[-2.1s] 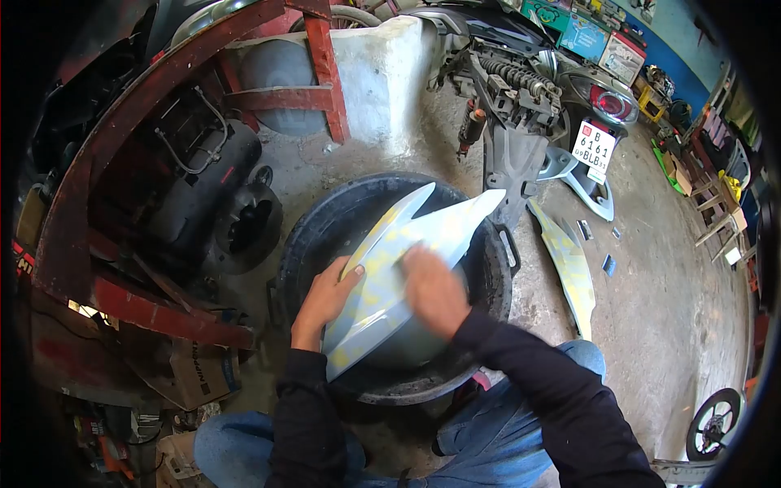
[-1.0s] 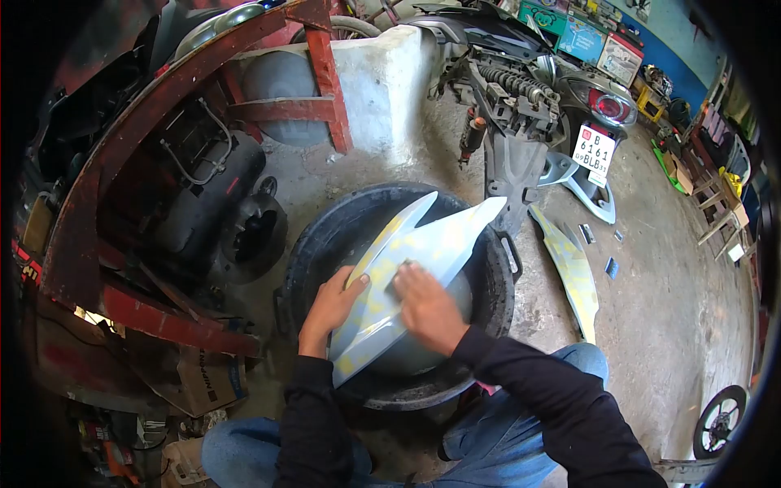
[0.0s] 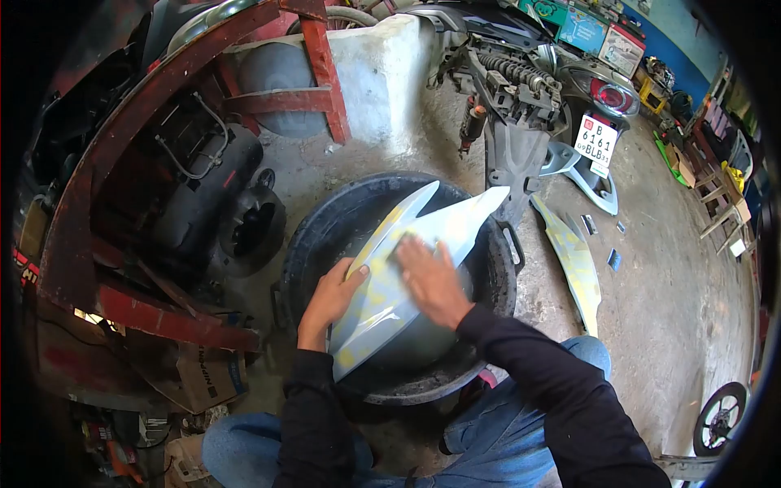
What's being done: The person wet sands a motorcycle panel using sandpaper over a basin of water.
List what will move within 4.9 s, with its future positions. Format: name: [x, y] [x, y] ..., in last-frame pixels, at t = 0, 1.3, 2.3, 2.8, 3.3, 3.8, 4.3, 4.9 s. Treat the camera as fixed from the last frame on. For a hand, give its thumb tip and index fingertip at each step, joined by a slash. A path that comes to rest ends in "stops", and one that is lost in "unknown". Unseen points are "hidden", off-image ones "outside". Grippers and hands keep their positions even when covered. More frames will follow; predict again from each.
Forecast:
small piece of dark sandpaper: [405, 244] [402, 254] [419, 242] [433, 235] [432, 239] [435, 240] [429, 239] [408, 265]
right hand: [405, 278]/[395, 252] [424, 269]/[404, 251] [422, 266]/[416, 243] [430, 257]/[424, 233] [433, 260]/[429, 237] [435, 259]/[429, 241] [425, 261]/[424, 238] [413, 285]/[404, 267]

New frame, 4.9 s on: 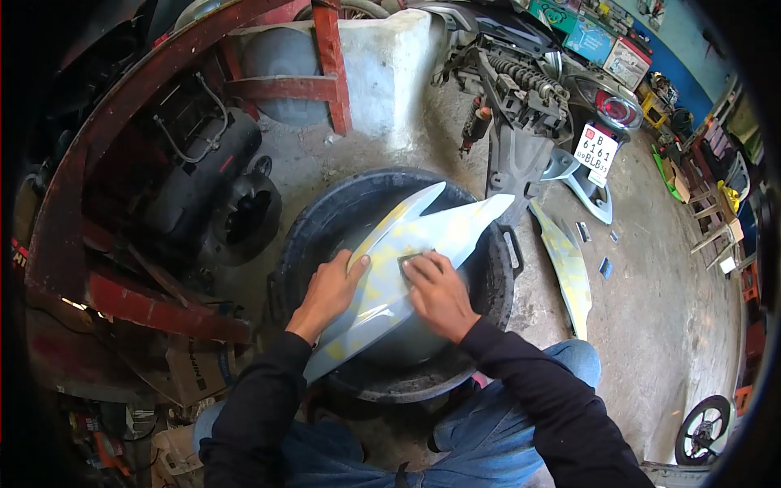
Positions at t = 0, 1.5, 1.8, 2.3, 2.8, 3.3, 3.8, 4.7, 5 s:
small piece of dark sandpaper: [411, 264] [414, 258] [423, 235] [423, 237] [424, 233] [418, 238] [416, 242] [416, 239] [405, 254]
right hand: [415, 284]/[408, 265] [416, 282]/[408, 259] [423, 257]/[421, 234] [420, 260]/[417, 237] [426, 253]/[421, 230] [415, 264]/[409, 239] [421, 260]/[413, 240] [419, 266]/[414, 242] [409, 281]/[401, 258]

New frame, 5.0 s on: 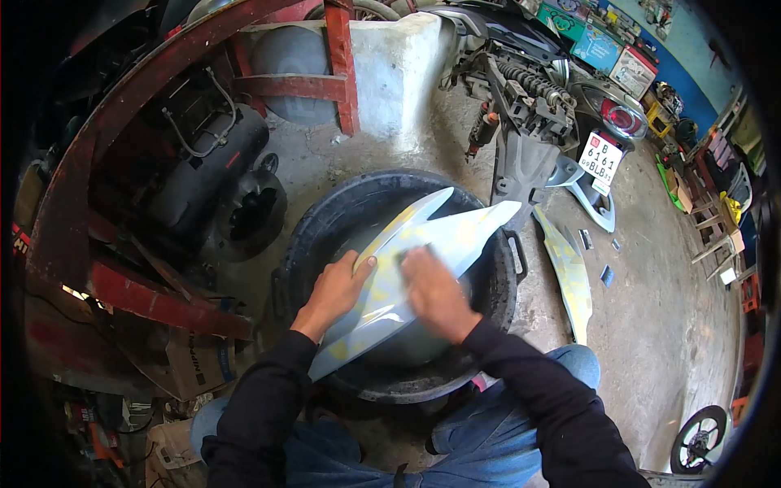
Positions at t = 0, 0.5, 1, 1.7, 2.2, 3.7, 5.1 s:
small piece of dark sandpaper: [411, 255] [418, 242] [417, 240] [440, 232] [428, 232] [438, 239] [425, 245]
left hand: [373, 257]/[357, 269] [371, 257]/[358, 268] [371, 258]/[358, 267] [373, 257]/[359, 267] [373, 257]/[359, 268] [374, 262]/[357, 269] [382, 274]/[355, 251]
right hand: [414, 282]/[406, 259] [415, 271]/[415, 246] [425, 265]/[420, 238] [437, 256]/[436, 230] [428, 254]/[425, 228] [436, 263]/[430, 238] [428, 264]/[420, 244]

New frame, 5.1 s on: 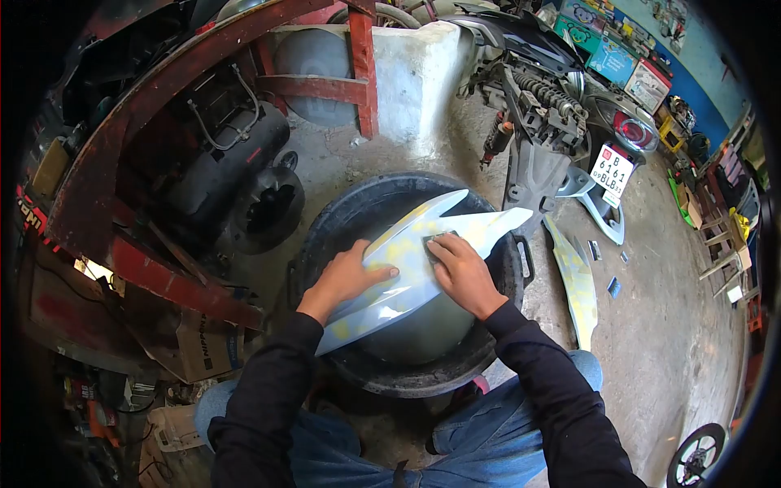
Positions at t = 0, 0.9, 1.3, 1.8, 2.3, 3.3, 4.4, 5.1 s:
small piece of dark sandpaper: [437, 244] [449, 244] [448, 245] [454, 240] [452, 239] [451, 242] [461, 239] [439, 254]
right hand: [439, 262]/[432, 242] [447, 263]/[442, 243] [447, 266]/[443, 244] [448, 262]/[447, 238] [444, 266]/[445, 243] [446, 263]/[444, 240] [455, 261]/[454, 235] [436, 279]/[431, 256]

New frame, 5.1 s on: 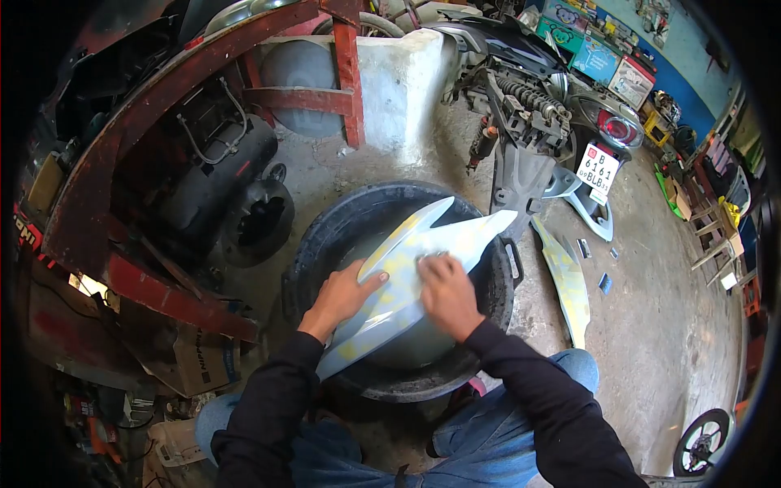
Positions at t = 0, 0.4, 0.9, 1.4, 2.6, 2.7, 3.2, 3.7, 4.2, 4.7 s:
small piece of dark sandpaper: [428, 260] [434, 246] [436, 244] [438, 242] [435, 240] [429, 244] [422, 251] stops
right hand: [426, 285]/[420, 262] [430, 268]/[429, 242] [431, 265]/[430, 239] [431, 268]/[432, 245] [429, 257]/[429, 234] [423, 266]/[422, 242] [417, 271]/[417, 249] [418, 273]/[418, 248] [418, 273]/[416, 250] [418, 278]/[416, 259]

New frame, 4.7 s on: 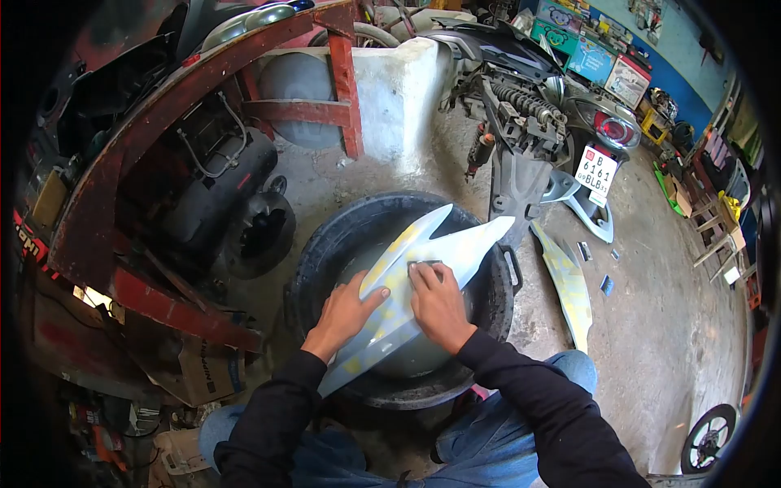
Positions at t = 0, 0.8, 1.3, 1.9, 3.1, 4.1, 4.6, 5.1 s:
small piece of dark sandpaper: [419, 267] [422, 257] [422, 257] [425, 244] stops
right hand: [417, 288]/[415, 269] [419, 275]/[418, 252] [417, 278]/[414, 255] [420, 265]/[421, 243] [421, 265]/[422, 243] [420, 270]/[420, 249] stops

